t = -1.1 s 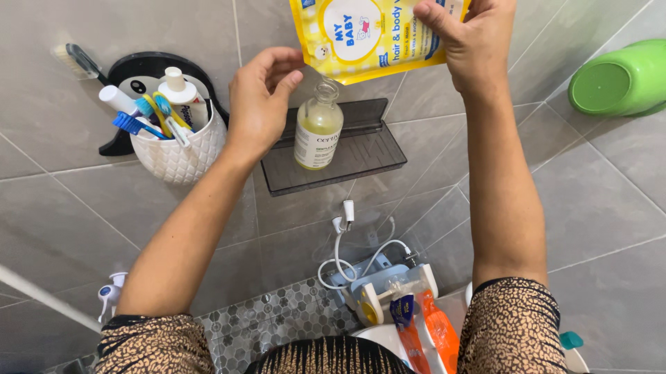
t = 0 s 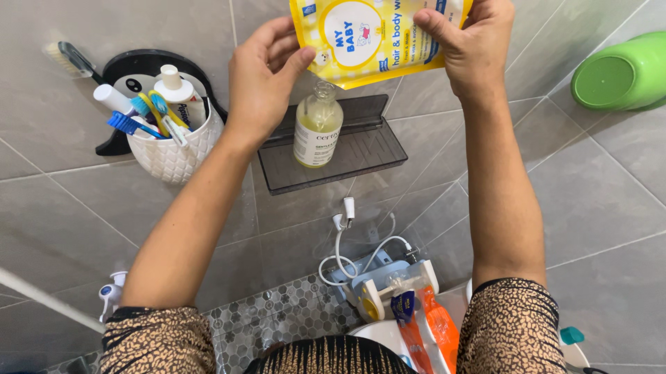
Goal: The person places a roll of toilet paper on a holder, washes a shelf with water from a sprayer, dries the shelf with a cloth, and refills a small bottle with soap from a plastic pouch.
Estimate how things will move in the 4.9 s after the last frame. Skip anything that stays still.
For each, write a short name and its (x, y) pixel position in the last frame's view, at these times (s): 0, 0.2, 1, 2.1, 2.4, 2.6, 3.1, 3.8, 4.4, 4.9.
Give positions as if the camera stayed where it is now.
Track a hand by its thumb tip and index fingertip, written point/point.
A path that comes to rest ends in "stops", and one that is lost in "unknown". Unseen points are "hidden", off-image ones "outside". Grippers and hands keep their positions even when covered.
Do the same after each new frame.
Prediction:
yellow baby wash refill pouch: (375, 34) (375, 35) (374, 31) (384, 44) (386, 50) (397, 49) (197, 176) outside outside outside
left hand: (311, 51)/(303, 18) (322, 34)/(321, 13) (324, 27)/(324, 16) (289, 16)/outside (279, 21)/(284, 8) (280, 35)/(282, 19) (265, 235)/(253, 208) outside outside outside
right hand: (418, 11)/(434, 1) (416, 15)/(432, 4) (416, 14)/outside (428, 44)/(424, 33) (429, 55)/(414, 48) (439, 57)/(410, 49) (283, 188)/(245, 181) outside outside outside

